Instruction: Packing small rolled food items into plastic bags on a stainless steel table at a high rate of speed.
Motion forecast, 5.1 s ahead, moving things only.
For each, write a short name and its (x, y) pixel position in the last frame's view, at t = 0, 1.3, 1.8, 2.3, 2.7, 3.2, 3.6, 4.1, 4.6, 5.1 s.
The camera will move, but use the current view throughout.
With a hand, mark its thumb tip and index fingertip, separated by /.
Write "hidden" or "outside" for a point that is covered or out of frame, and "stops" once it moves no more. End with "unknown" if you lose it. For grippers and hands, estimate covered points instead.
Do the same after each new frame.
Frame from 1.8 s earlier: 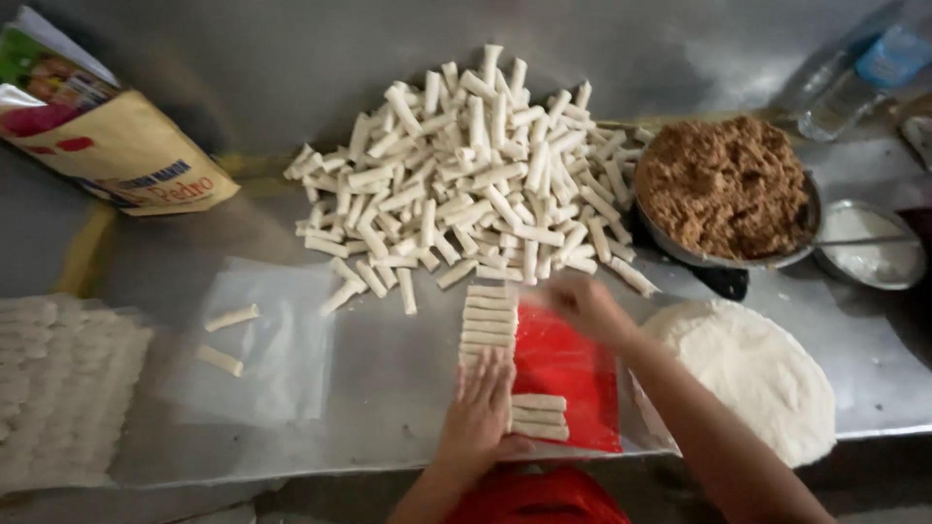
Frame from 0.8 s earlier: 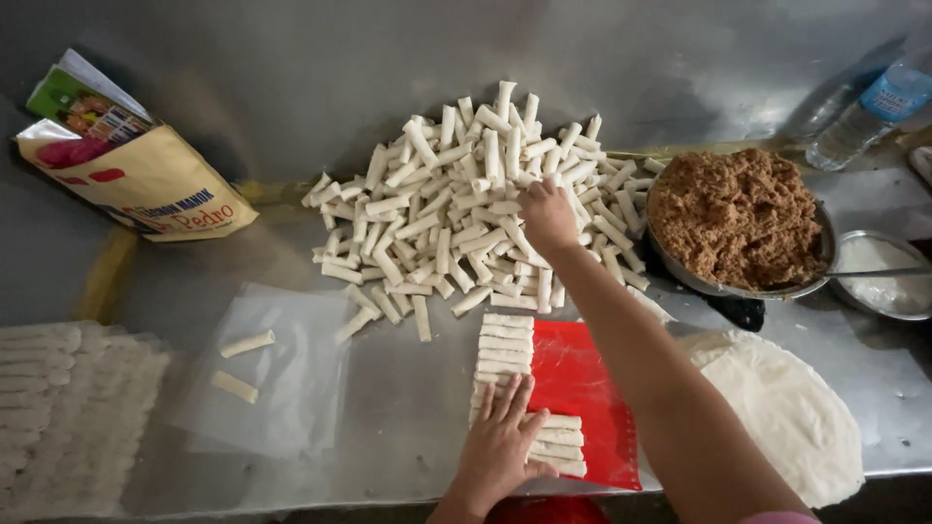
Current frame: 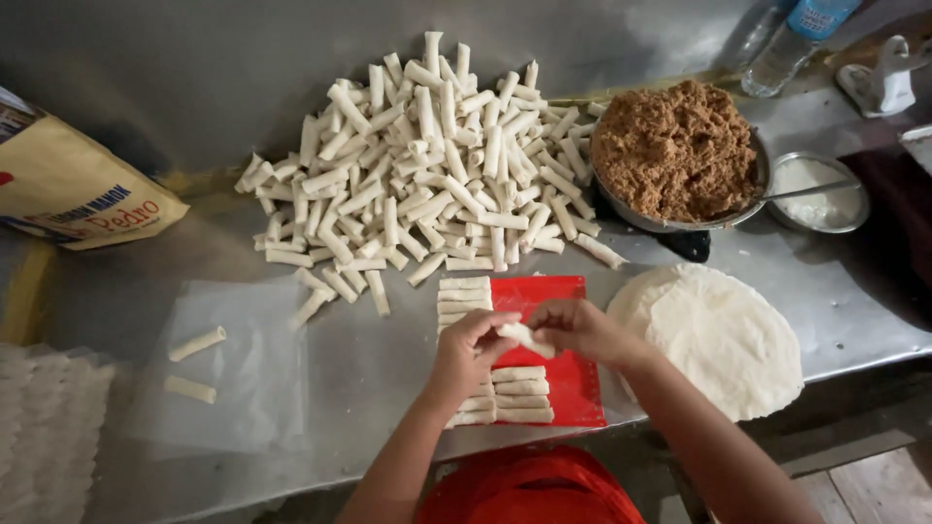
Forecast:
white spring roll: (526, 339) (520, 361) stops
white spring roll: hidden (507, 293) (519, 348) stops
white spring roll: hidden (561, 246) (573, 250) (527, 299) (519, 333) stops
white spring roll: (498, 250) (498, 250) (498, 250) (498, 250) (498, 250) (496, 250) (515, 318) stops
white spring roll: hidden hidden hidden hidden hidden hidden hidden (491, 209) (490, 213) (539, 274)
left hand: (525, 344)/(522, 316) (540, 426)/(510, 351) (540, 429)/(508, 352) (542, 423)/(508, 335) (541, 416)/(512, 334) (533, 415)/(506, 335) (542, 416)/(509, 337) (537, 415)/(506, 331) (537, 413)/(507, 332) (543, 382)/(510, 309)
right hand: (534, 340)/(524, 329) (506, 288)/(530, 298) (570, 280)/(561, 279) (535, 303)/(548, 313) (521, 333)/(519, 336) (520, 247)/(486, 241) (539, 308)/(533, 316) (493, 211)/(491, 220) (488, 226)/(484, 205) (551, 283)/(542, 262)

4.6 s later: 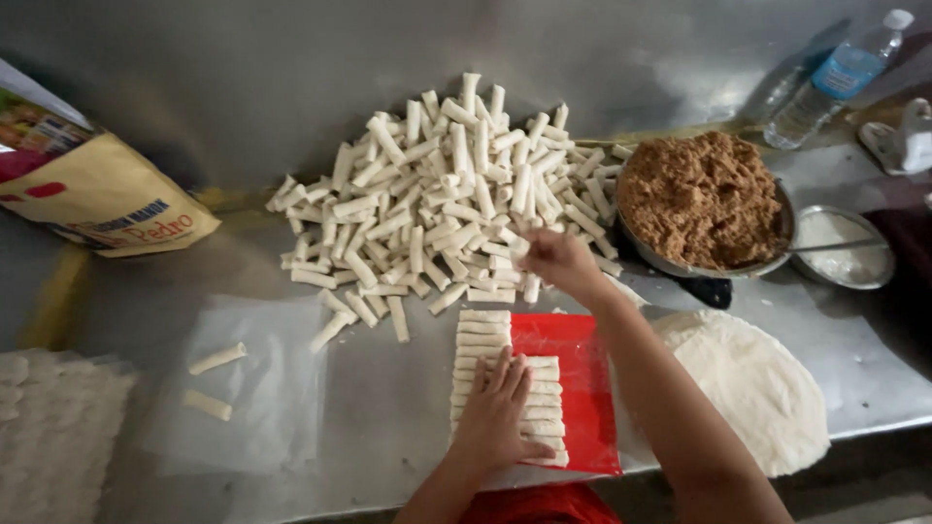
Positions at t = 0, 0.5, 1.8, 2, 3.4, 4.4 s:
white spring roll: (521, 250) (568, 315) (541, 351) stops
white spring roll: hidden hidden (524, 182) (553, 230) (539, 344) (539, 344)
white spring roll: hidden hidden hidden hidden (565, 220) (537, 351)
left hand: (559, 457)/(530, 369) (569, 426)/(535, 347) (557, 411)/(528, 354) (555, 405)/(530, 345) (546, 389)/(520, 341) (546, 382)/(521, 340)
right hand: (518, 263)/(515, 242) (579, 324)/(571, 302) (522, 190)/(527, 179) (561, 234)/(563, 222) (560, 216)/(557, 216) (542, 261)/(538, 257)

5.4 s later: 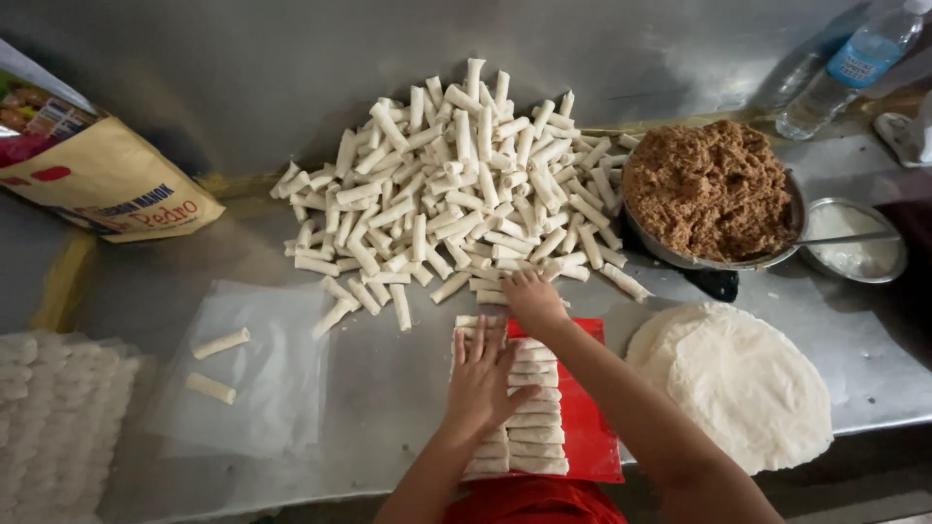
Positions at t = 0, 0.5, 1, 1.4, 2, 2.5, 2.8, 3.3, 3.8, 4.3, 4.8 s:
white spring roll: (502, 295) (538, 333) (538, 329) (538, 329) (538, 329) hidden hidden hidden hidden hidden hidden
white spring roll: hidden hidden hidden (615, 243) (599, 286) (621, 335) (604, 296) (567, 324) (544, 319) (533, 326) (521, 334)
left hand: (542, 385)/(519, 340) (548, 393)/(522, 325) (563, 386)/(527, 329) (560, 380)/(528, 325) (573, 371)/(541, 307) (559, 331)/(554, 308) (591, 401)/(562, 332) (586, 388)/(545, 321) (583, 390)/(550, 336) (517, 359)/(504, 319) (518, 451)/(527, 372)
right hand: (522, 305)/(504, 280) (543, 331)/(541, 325) (612, 286)/(619, 265) (611, 253)/(607, 261) (592, 317)/(606, 308) (596, 360)/(585, 329) (599, 305)/(612, 320) (566, 326)/(563, 325) (547, 326)/(551, 325) (527, 355)/(514, 320) (568, 425)/(561, 387)

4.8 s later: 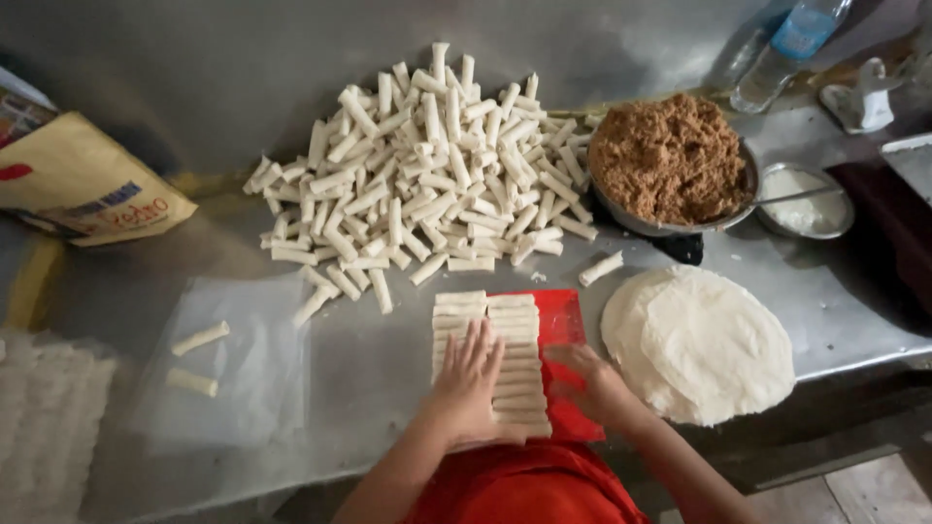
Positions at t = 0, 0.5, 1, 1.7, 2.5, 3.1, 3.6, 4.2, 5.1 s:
red plastic sheet: (543, 364) (524, 327) stops
white spring roll: hidden hidden hidden hidden hidden (388, 224) (405, 246) (464, 295) (490, 326)
white spring roll: hidden hidden hidden hidden hidden (456, 258) (445, 246) (484, 287) (508, 316)
left hand: (502, 414)/(506, 337) (499, 411)/(476, 331) (498, 409)/(478, 333) (500, 405)/(478, 331) (437, 338)/(436, 319) (391, 242)/(378, 237) (433, 252)/(441, 246) (480, 313)/(484, 299) (507, 343)/(488, 341)
right hand: (550, 389)/(542, 354) (542, 386)/(538, 368) (526, 384)/(523, 376) (531, 343)/(506, 331) (515, 288)/(495, 261) (474, 279)/(460, 272) (447, 268)/(442, 257) (486, 310)/(493, 298) (520, 329)/(510, 320)

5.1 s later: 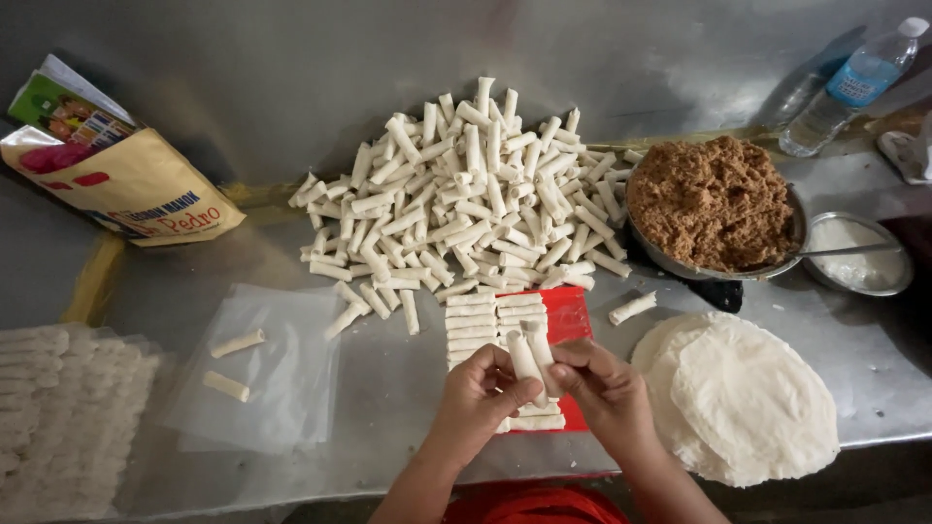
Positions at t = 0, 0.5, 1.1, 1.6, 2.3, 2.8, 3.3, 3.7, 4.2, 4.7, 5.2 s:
white spring roll: (524, 365) (532, 370) (564, 389) (538, 378) (528, 415) hidden hidden hidden hidden hidden hidden
white spring roll: (543, 358) (541, 368) (580, 376) (548, 368) (530, 402) hidden hidden hidden hidden hidden hidden
white spring roll: (344, 319) (344, 319) (344, 319) (344, 319) (344, 319) (344, 319) (350, 322) (534, 266) (620, 319) (526, 378) hidden
white spring roll: hidden hidden hidden hidden hidden hidden (359, 304) (444, 314) (571, 330) (571, 330) (559, 340)
left hand: (540, 385)/(521, 380) (524, 375)/(507, 319) (553, 403)/(561, 343) (536, 386)/(523, 351) (524, 438)/(516, 417) (518, 428)/(510, 411) unknown
right hand: (554, 372)/(545, 362) (553, 405)/(536, 378) (605, 380)/(567, 372) (553, 400)/(548, 360) (537, 411)/(518, 399) (380, 312)/(365, 309) (368, 319)/(365, 294) (527, 283)/(545, 279) (626, 312)/(613, 298) (540, 374)/(531, 379) (559, 336)/(553, 333)

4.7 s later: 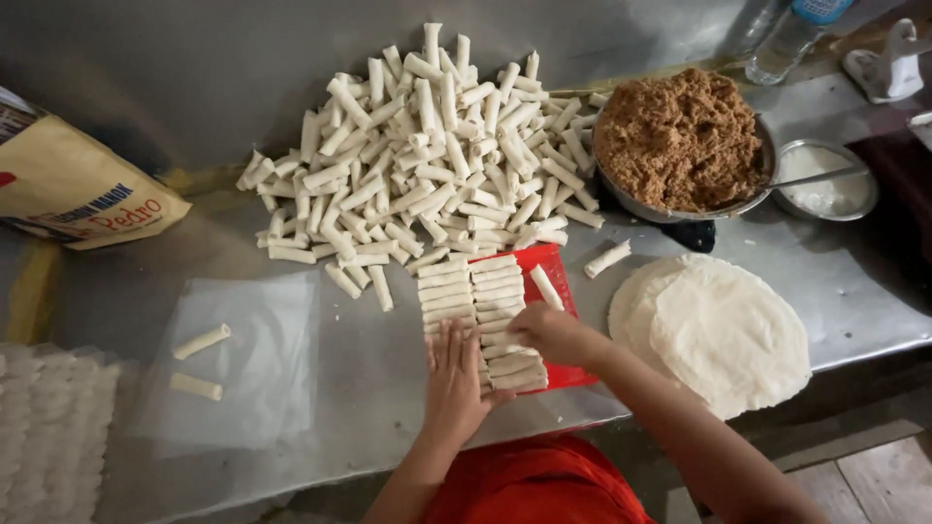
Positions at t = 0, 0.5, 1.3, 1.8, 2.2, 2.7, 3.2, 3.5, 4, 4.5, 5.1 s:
white spring roll: (546, 287) (537, 298) (547, 286) (547, 286) (545, 285) (489, 266) stops
white spring roll: (344, 281) (344, 281) (344, 281) (344, 281) (344, 281) (344, 281) (333, 272) (332, 272) (459, 313) (528, 315) (527, 316)
white spring roll: (380, 288) (380, 288) (380, 288) (380, 288) (380, 288) (380, 288) (409, 293) (431, 297) (479, 306) (550, 322) (543, 322)
left hand: (522, 394)/(476, 328) (535, 399)/(524, 347) (540, 394)/(525, 362) (520, 393)/(503, 353) (526, 395)/(500, 347) (522, 388)/(494, 339) (518, 390)/(498, 345) (510, 381)/(492, 333) (471, 332)/(469, 321) (532, 336)/(535, 328) (531, 323)/(517, 332)
right hand: (522, 335)/(513, 341) (536, 295)/(530, 292) (527, 332)/(526, 332) (543, 320)/(531, 329) (547, 289)/(557, 297) (500, 297)/(482, 303) (357, 285)/(344, 267) (341, 284)/(341, 270) (481, 323)/(460, 288) (555, 329)/(556, 309) (545, 327)/(550, 317)

